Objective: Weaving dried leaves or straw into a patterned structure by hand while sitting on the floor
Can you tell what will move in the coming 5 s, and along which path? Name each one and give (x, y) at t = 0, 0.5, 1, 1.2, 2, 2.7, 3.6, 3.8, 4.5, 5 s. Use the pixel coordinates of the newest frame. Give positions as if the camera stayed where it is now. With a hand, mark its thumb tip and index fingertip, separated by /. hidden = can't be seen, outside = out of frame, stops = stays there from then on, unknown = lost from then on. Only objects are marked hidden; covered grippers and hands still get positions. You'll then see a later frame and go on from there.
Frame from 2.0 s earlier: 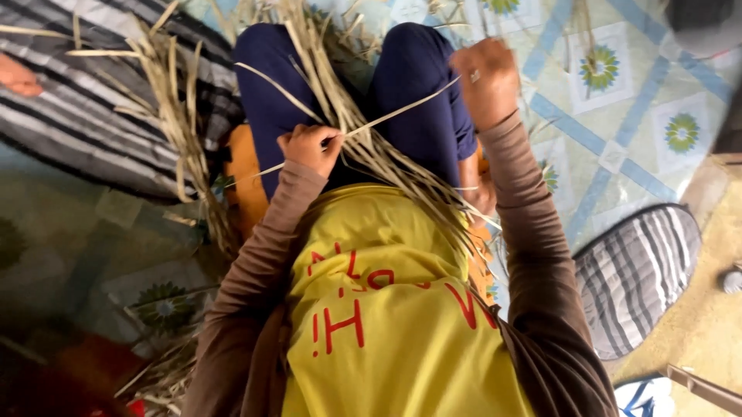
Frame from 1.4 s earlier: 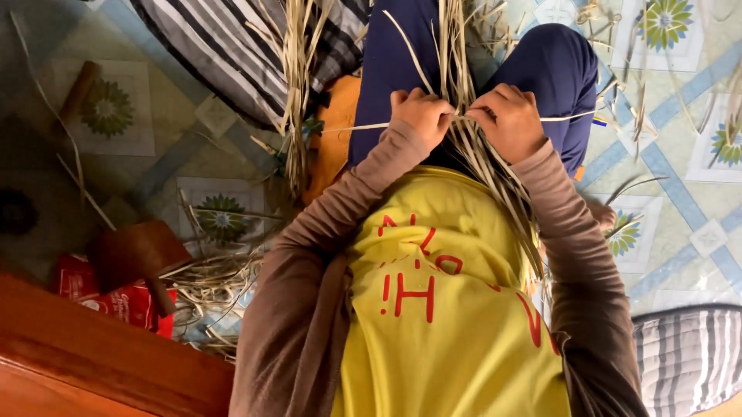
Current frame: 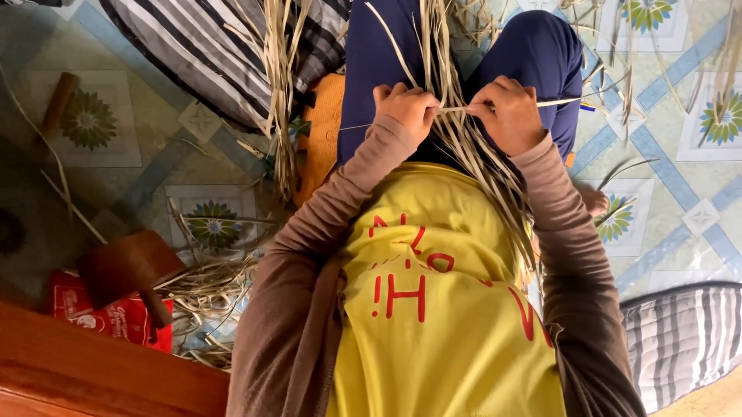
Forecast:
partly woven bundle of dried leaf strips: (448, 114) (447, 113) (443, 115) (442, 117) (442, 117) (444, 116) (466, 117) (468, 115) (459, 115) (444, 119)
left hand: (431, 108)/(431, 110) (433, 106)/(433, 108) (428, 110)/(430, 112) (430, 110)/(432, 112) (429, 113)/(427, 112) (433, 112)/(428, 112) (465, 77)/(456, 87) (449, 72)/(448, 80) (450, 104)/(445, 108) (434, 114)/(429, 112)
right hand: (470, 107)/(476, 108) (459, 106)/(461, 108) (456, 107)/(458, 110) (450, 102)/(453, 107) (448, 104)/(451, 100) (447, 104)/(447, 98) (466, 137)/(472, 135) (469, 137)/(472, 134) (474, 134)/(475, 128) (446, 102)/(450, 96)

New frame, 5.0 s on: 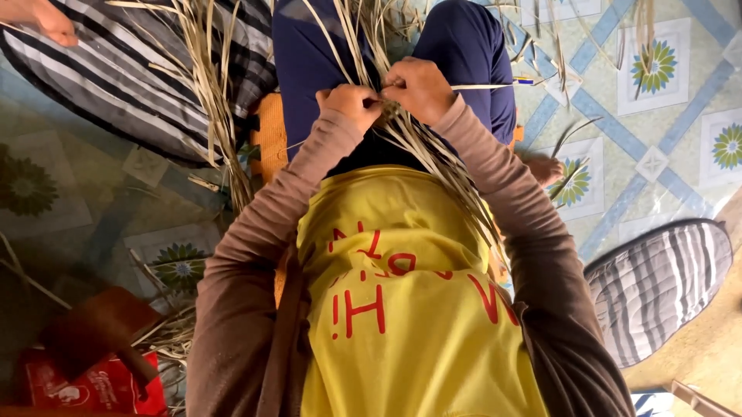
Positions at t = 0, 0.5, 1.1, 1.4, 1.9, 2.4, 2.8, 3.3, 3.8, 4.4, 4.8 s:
right hand: (387, 92)/(389, 85) (389, 102)/(391, 109) (390, 118)/(388, 124) (396, 107)/(399, 108) (391, 116)/(394, 115) (398, 118)/(397, 119) (391, 92)/(385, 86) (394, 85)/(406, 91) (391, 85)/(395, 83) (404, 116)/(402, 112) (401, 126)/(402, 122)

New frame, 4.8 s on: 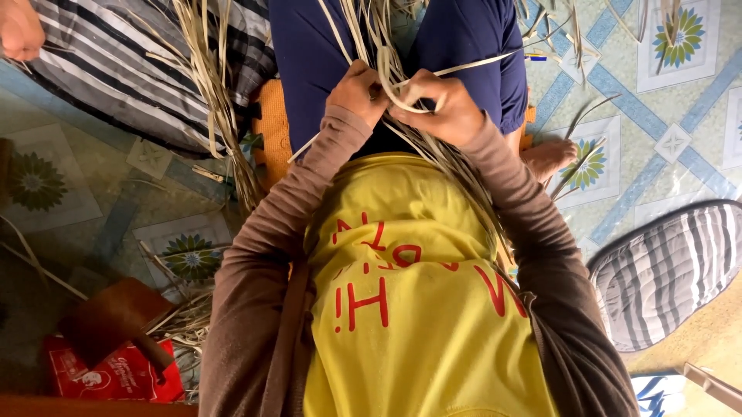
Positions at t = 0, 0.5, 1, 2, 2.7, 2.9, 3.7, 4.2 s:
left hand: (385, 88)/(379, 89) (388, 87)/(381, 84) (389, 98)/(381, 71) (356, 128)/(373, 107) (359, 125)/(375, 115) (352, 109)/(358, 99) (375, 94)/(370, 93) (383, 88)/(376, 87)
right hand: (403, 117)/(403, 112) (397, 84)/(395, 78) (392, 88)/(397, 85) (408, 72)/(405, 76) (402, 73)/(402, 76) (393, 80)/(394, 79) (396, 77)/(396, 78) (396, 85)/(397, 83)

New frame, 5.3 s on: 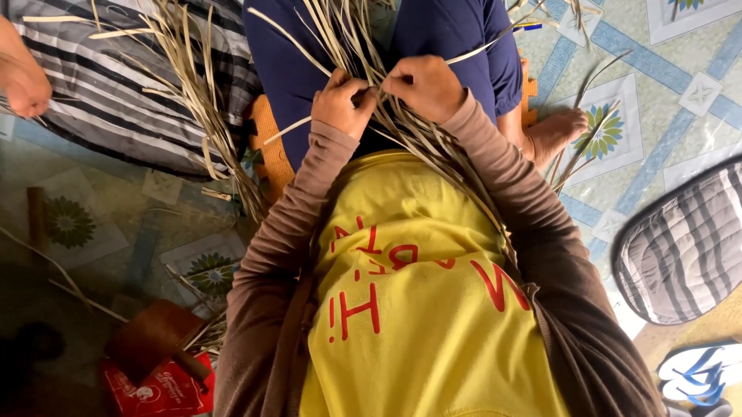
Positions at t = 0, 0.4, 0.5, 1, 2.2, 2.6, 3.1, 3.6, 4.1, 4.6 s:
right hand: (387, 85)/(390, 85) (382, 68)/(365, 43) (376, 73)/(367, 50) (386, 63)/(366, 68) (373, 89)/(386, 89) (383, 106)/(392, 103) (370, 80)/(377, 75) (379, 99)/(381, 94) (386, 96)/(390, 91) (387, 106)/(399, 102)

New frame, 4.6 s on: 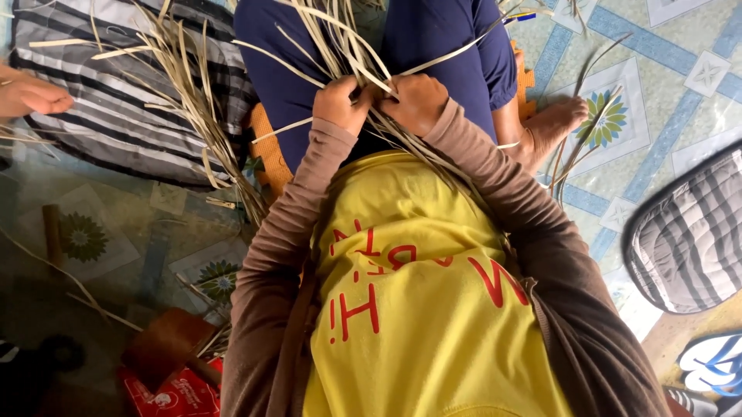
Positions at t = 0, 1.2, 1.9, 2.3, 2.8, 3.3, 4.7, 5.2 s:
right hand: (385, 104)/(398, 99) (372, 71)/(389, 66) (362, 70)/(364, 67) (370, 78)/(372, 73) (377, 93)/(382, 88) (386, 98)/(389, 102) (386, 105)/(388, 111) (386, 107)/(396, 100)

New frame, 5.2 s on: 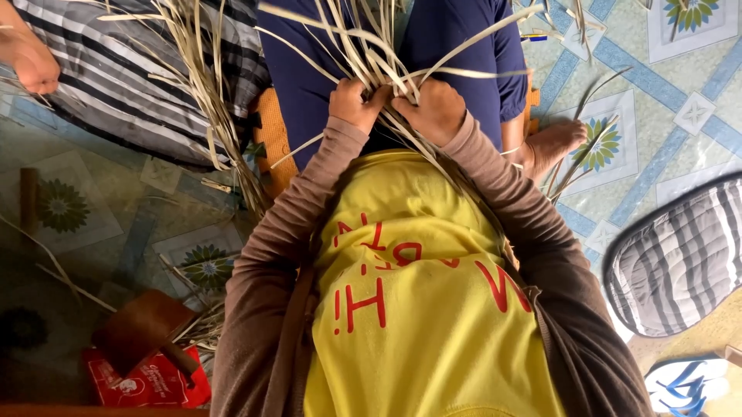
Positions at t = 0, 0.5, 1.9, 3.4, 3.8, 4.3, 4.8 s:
left hand: (387, 91)/(375, 83) (387, 92)/(376, 83) (382, 86)/(380, 81) (378, 78)/(365, 103) (374, 110)/(356, 97) (367, 110)/(358, 108) (362, 112)/(357, 109)
right hand: (400, 101)/(411, 96) (399, 79)/(406, 82) (405, 72)/(407, 76) (403, 156)/(424, 137) (380, 131)/(388, 130) (382, 125)/(385, 124) (377, 109)/(362, 109)

